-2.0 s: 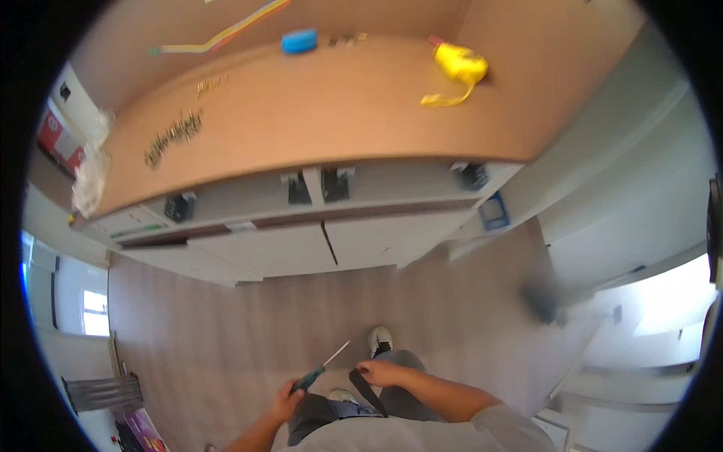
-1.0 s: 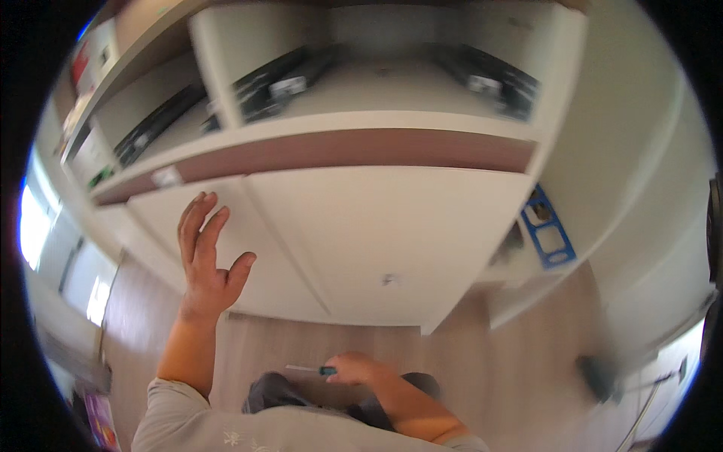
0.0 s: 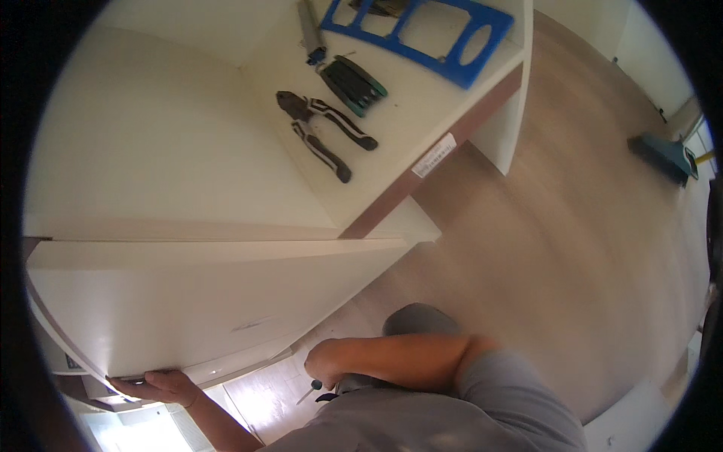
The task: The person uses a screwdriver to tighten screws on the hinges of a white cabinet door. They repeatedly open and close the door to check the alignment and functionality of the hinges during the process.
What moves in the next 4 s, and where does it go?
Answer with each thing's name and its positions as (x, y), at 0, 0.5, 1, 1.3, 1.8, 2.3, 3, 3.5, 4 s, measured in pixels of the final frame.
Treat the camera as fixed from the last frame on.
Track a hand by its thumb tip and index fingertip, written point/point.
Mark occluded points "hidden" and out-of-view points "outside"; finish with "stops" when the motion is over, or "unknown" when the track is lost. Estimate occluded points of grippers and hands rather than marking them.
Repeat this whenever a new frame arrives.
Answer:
teal-handled screwdriver: (315, 385) (298, 401) (315, 422) (317, 417) (331, 390) (328, 389) (326, 395) (314, 398) (327, 281)
white cabinet door: (203, 305) (207, 297) (216, 282) (216, 282) (216, 282) (216, 282) (216, 282) (260, 404) (503, 310)
left hand: (141, 374)/(109, 373) (145, 369)/(109, 372) (308, 407)/(296, 374) (332, 427)/(331, 414) (337, 404)/(339, 398) (331, 401)/(332, 398) (336, 401)/(330, 392) (320, 402)/(307, 393) (317, 288)/(318, 283)
right hand: (334, 384)/(331, 375) (320, 399)/(316, 389) (328, 417)/(330, 412) (315, 443)/(296, 431) (515, 375)/(523, 372) (538, 360)/(547, 346) (179, 375)/(136, 357) outside outside

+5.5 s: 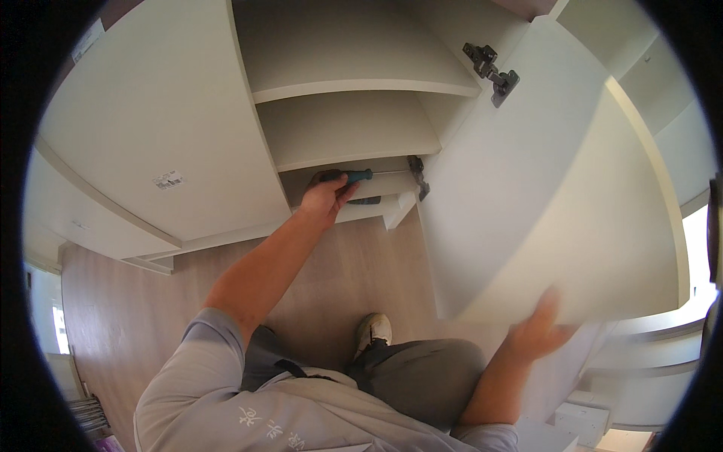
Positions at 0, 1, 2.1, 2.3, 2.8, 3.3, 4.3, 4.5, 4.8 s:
teal-handled screwdriver: (359, 176) (358, 178) (260, 341) (257, 338) stops
white cabinet door: (548, 192) (550, 193) (392, 93) (392, 86) (394, 97) stops
left hand: (343, 176)/(341, 171) (343, 186)/(344, 179) (250, 349)/(243, 341) (252, 345)/(245, 337) stops
right hand: (551, 291)/(576, 277) (548, 296)/(572, 281) (333, 174)/(327, 116) (332, 166)/(325, 112) (337, 240)/(326, 221) (426, 194)/(423, 190) (317, 211)/(312, 209) (298, 235)/(297, 239) (294, 60)/(283, 28)

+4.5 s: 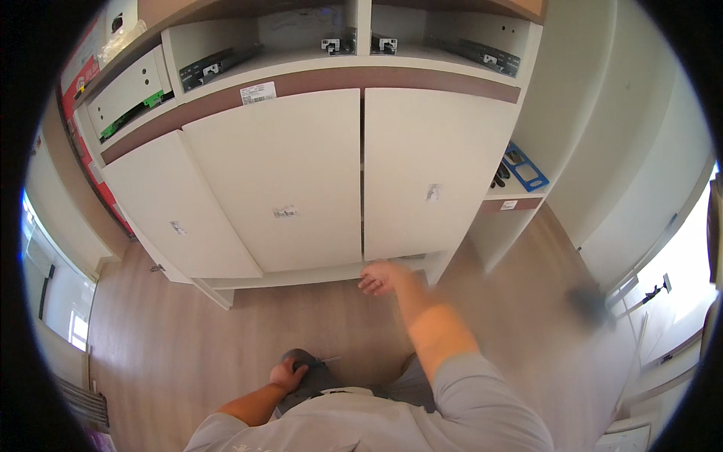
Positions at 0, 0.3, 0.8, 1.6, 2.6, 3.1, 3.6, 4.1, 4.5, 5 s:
teal-handled screwdriver: (310, 363) (308, 364) (303, 352) (410, 236) (410, 236) (407, 240) (305, 369) (311, 368) (301, 368) (278, 373)
white cabinet door: (432, 173) (432, 173) (429, 207) (548, 228) (549, 222) (545, 220) (435, 175) (433, 170) stops
left hand: (306, 368)/(297, 362) (309, 368)/(299, 362) (296, 357)/(294, 355) (398, 240)/(398, 233) (396, 237)/(397, 234) (398, 250)/(397, 238) (301, 372)/(300, 364) (305, 378)/(302, 365) (297, 376)/(292, 365) (281, 378)/(274, 367)
right hand: (363, 276)/(361, 281) (388, 148)/(383, 130) (397, 170)/(420, 120) (532, 295)/(554, 278) (532, 292)/(552, 276) (518, 302)/(534, 286) (413, 249)/(413, 209) (412, 242)/(409, 209) (438, 265)/(437, 258) (445, 262)/(441, 247)

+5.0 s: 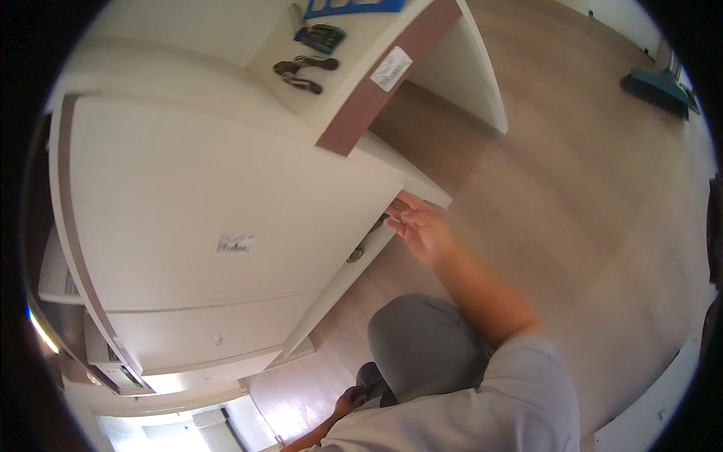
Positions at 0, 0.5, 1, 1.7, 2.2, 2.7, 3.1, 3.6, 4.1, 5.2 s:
teal-handled screwdriver: (364, 391) (363, 380) (372, 364) (384, 374) (381, 370) (348, 358) (355, 339) (362, 327) (245, 343) (170, 307)
white cabinet door: (209, 333) (209, 333) (209, 333) (209, 333) (209, 333) (209, 333) (209, 333) (184, 355) (216, 410) (227, 391)
left hand: (366, 396)/(360, 386) (363, 386)/(361, 377) (368, 377)/(365, 366) (388, 380)/(385, 371) (383, 380)/(379, 372) (348, 373)/(343, 355) (212, 341)/(172, 329) (140, 353)/(117, 350) outside outside/(219, 447)
right hand: (403, 213)/(389, 191) (399, 214)/(386, 195) (378, 238)/(365, 232) (355, 270)/(344, 266) (351, 280)/(339, 276) (365, 357)/(348, 334) (362, 351)/(356, 328) (370, 340)/(367, 318) (249, 344)/(221, 321) (167, 300)/(161, 282)

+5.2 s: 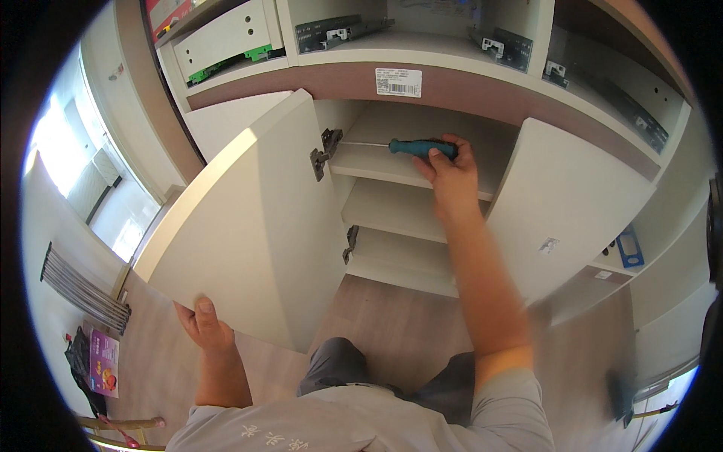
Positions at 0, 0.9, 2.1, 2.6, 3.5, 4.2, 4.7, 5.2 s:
teal-handled screwdriver: (407, 147) (404, 142) (403, 145) (405, 264) (396, 248) stops
white cabinet door: (254, 226) (253, 221) (254, 229) (239, 229) stops
left hand: (200, 301)/(188, 267) (201, 301)/(187, 266) (202, 304)/(193, 269) (188, 314)/(178, 278) (184, 317)/(188, 282) (182, 331)/(191, 287) (184, 318)/(189, 288) (191, 320)/(195, 288)
right hand: (431, 150)/(441, 137) (435, 132)/(438, 141) (436, 134)/(442, 138) (422, 259)/(422, 258) (416, 244)/(413, 245) (413, 242)/(415, 243) (413, 243)/(412, 252) (417, 239)/(415, 250)

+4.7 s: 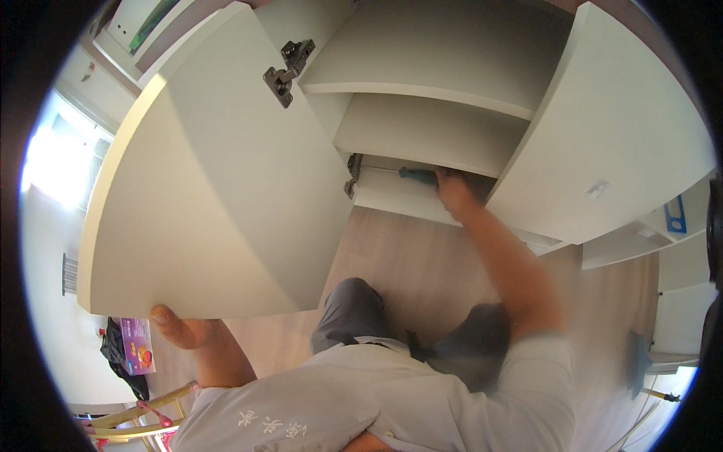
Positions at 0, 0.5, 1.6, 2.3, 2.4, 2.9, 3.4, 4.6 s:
teal-handled screwdriver: (409, 173) (410, 170) (464, 337) (486, 303) (488, 295) (480, 169) (406, 63) (401, 53)
white cabinet door: (217, 181) (215, 184) (404, 105) (402, 122) (397, 143) (212, 216) (223, 188) (218, 176)
left hand: (157, 313)/(154, 280) (161, 316)/(155, 282) (469, 175)/(481, 110) (532, 54)/outside (553, 64)/outside (242, 319)/(208, 270) (236, 290)/(228, 270) (231, 289)/(226, 269)
right hand: (430, 169)/(430, 179) (434, 164)/(433, 176) (465, 334)/(480, 318) (489, 297)/(498, 283) (494, 293)/(499, 278) (524, 196)/(531, 168) (451, 81)/(450, 56) (444, 41)/(449, 45)

